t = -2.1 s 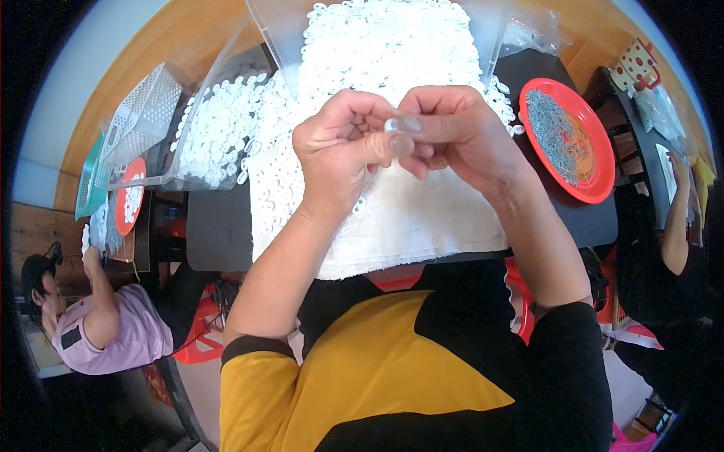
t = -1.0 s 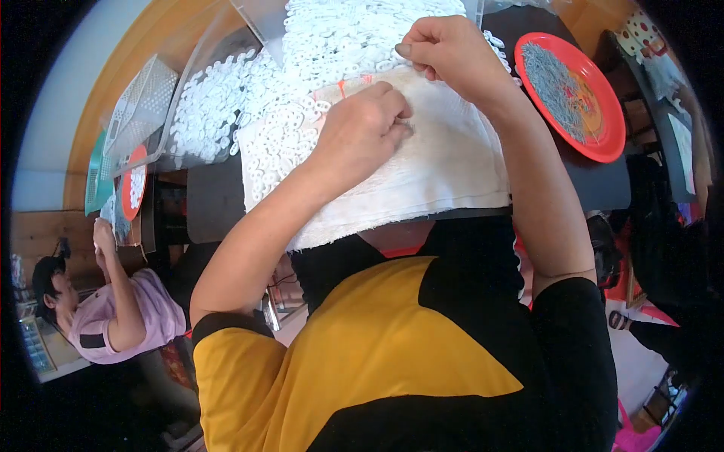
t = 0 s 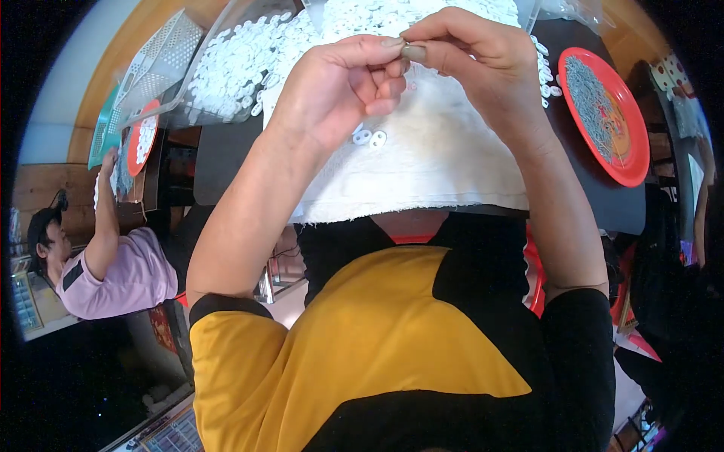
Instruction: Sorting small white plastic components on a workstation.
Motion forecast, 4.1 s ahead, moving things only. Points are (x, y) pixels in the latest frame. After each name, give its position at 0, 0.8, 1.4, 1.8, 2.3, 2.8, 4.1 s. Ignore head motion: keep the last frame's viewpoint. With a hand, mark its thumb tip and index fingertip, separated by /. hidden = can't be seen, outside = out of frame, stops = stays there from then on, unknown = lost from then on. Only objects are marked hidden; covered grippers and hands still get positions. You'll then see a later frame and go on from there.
small white plastic component: (395, 42) hidden hidden hidden hidden hidden (413, 38)
left hand: (388, 43)/(397, 55) (327, 140)/(329, 123) (492, 391)/(559, 400) (519, 407)/(585, 440) (336, 83)/(344, 69) (359, 95)/(371, 84) (410, 40)/(413, 45)
right hand: (413, 49)/(411, 40) (420, 65)/(410, 67) (432, 64)/(426, 62) (430, 63)/(426, 60) (434, 55)/(430, 57) (437, 50)/(433, 54) (443, 36)/(433, 39)

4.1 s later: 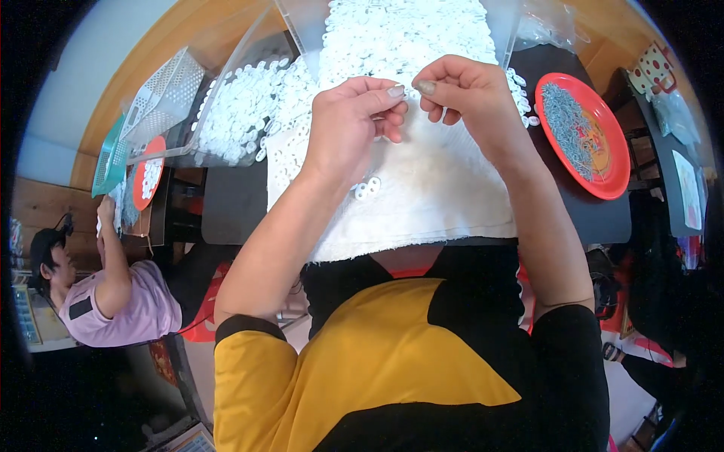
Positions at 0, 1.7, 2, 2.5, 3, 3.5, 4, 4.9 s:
white oval plastic piece with holes: (386, 133) (386, 133) (386, 133) (386, 133) (386, 133) (386, 133) (394, 121) (407, 101)
left hand: (396, 91)/(399, 94) (391, 96)/(395, 99) (389, 97)/(391, 100) (391, 96)/(395, 98) (395, 98)/(398, 102) (333, 73)/(337, 74) (350, 76)/(352, 77) (373, 87)/(376, 89)
right hand: (425, 85)/(417, 88) (413, 92)/(407, 94) (405, 94)/(401, 95) (413, 92)/(413, 93) (407, 94)/(408, 100) (415, 84)/(414, 87) (399, 125)/(393, 121) (413, 109)/(413, 107)

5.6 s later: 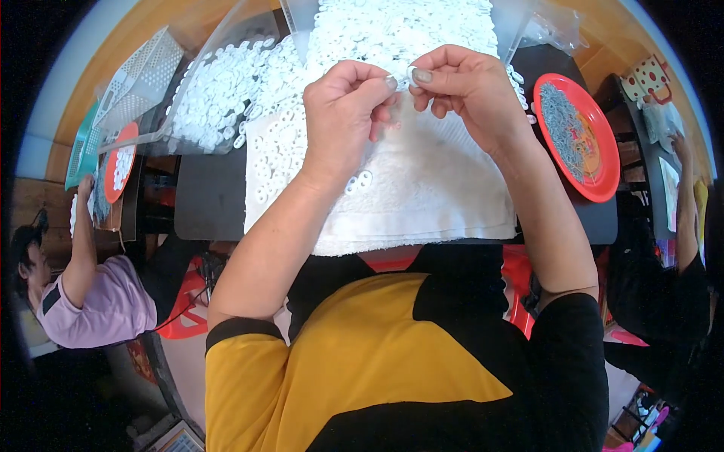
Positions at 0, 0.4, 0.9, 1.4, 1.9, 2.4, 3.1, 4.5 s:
small white plastic component: (391, 78) (390, 80) (400, 74) (397, 77) (394, 78) (408, 90) (408, 104) hidden
white oval plastic piece with holes: (413, 75) (410, 74) (409, 74) (405, 75) (403, 77) (417, 82) (411, 95) hidden
left hand: (390, 80)/(390, 83) (384, 82)/(388, 85) (394, 77)/(394, 74) (394, 78)/(394, 78) (391, 79)/(390, 77) (409, 90)/(409, 68) (418, 111)/(406, 85) (294, 80)/(292, 69)
right hand: (421, 71)/(415, 74) (421, 73)/(414, 73) (420, 71)/(409, 70) (417, 71)/(406, 72) (413, 73)/(408, 83) (429, 81)/(426, 93) (421, 90)/(420, 104) (438, 63)/(432, 63)

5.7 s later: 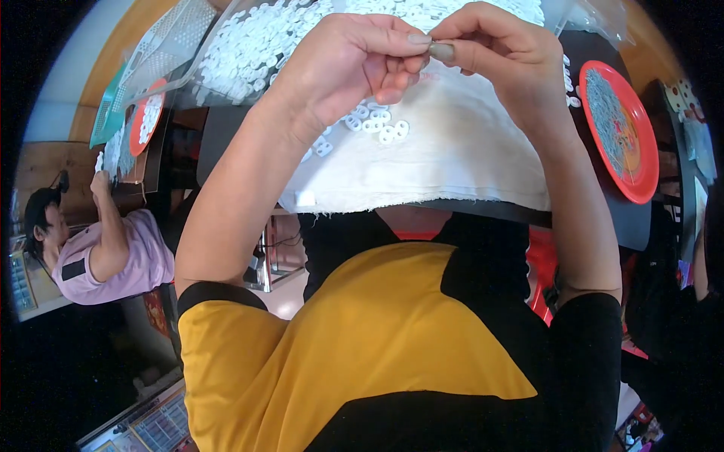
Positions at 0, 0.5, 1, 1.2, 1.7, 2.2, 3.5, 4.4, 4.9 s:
left hand: (422, 37)/(422, 54) (301, 109)/(295, 105) (312, 158)/(304, 123) (322, 155)/(317, 126) (346, 157)/(337, 146) (357, 112)/(358, 109) (439, 36)/(445, 49) (438, 29)/(447, 39) (435, 32)/(443, 43)
right hand: (461, 62)/(456, 48) (441, 80)/(440, 78) (445, 97)/(439, 87) (445, 99)/(441, 90) (446, 97)/(444, 89) (444, 80)/(446, 78) (464, 44)/(462, 44) (468, 42)/(464, 39) (462, 45)/(461, 40)

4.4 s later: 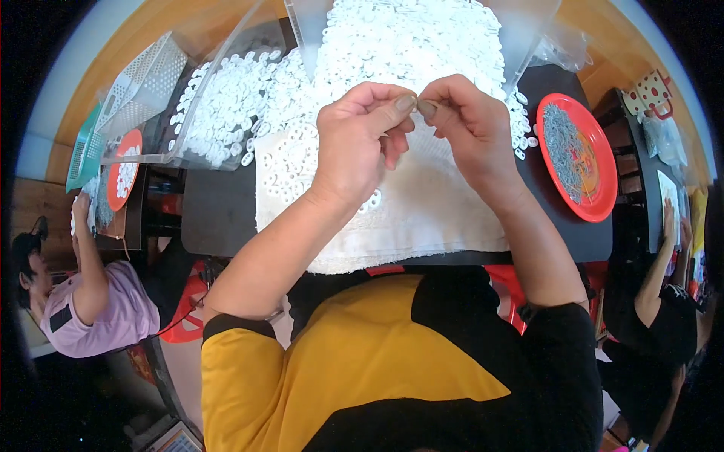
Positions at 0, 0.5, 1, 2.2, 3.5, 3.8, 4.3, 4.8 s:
white oval plastic piece with holes: (374, 198) (374, 198) (374, 198) (377, 201) hidden (428, 103) (420, 102) (425, 97)
left hand: (402, 97)/(410, 105) (399, 100)/(406, 109) (400, 105)/(405, 112) (372, 86)/(373, 89) (382, 96)/(383, 99) (388, 99)/(392, 101) (395, 106)/(397, 109) (401, 109)/(402, 113)
right hand: (429, 107)/(426, 103) (424, 110)/(423, 105) (421, 112)/(421, 111) (397, 202)/(385, 191) (414, 188)/(413, 179) (430, 108)/(426, 108) (431, 105)/(423, 103) (431, 98)/(425, 96)

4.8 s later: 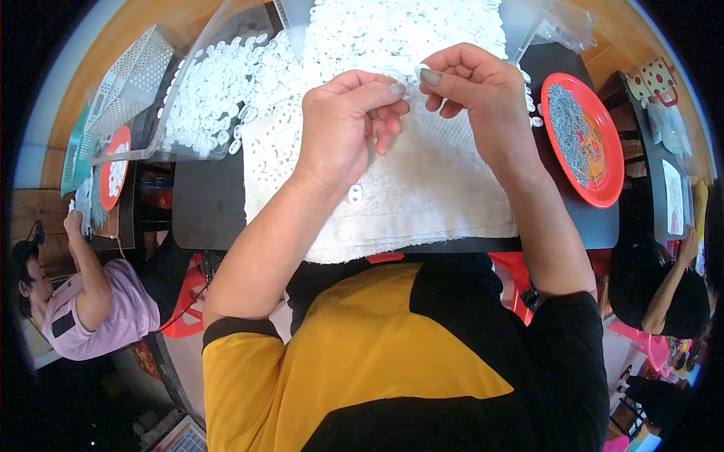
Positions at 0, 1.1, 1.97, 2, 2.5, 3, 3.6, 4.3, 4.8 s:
white oval plastic piece with holes: (421, 72) (411, 81) (419, 103) (419, 103) (421, 106) hidden hidden (429, 108) (401, 89)
left hand: (395, 87)/(397, 91) (396, 88)/(399, 89) (426, 122)/(420, 87) (426, 123)/(420, 87) (433, 130)/(425, 88) (391, 87)/(390, 74) (393, 86)/(398, 81) (419, 123)/(425, 102) (400, 93)/(391, 70)
right hand: (427, 74)/(421, 72) (426, 77)/(417, 80) (431, 93)/(428, 111) (430, 93)/(428, 112) (427, 100)/(428, 118) (420, 108)/(425, 106) (425, 121)/(423, 114) (438, 103)/(445, 118) (423, 95)/(414, 97)

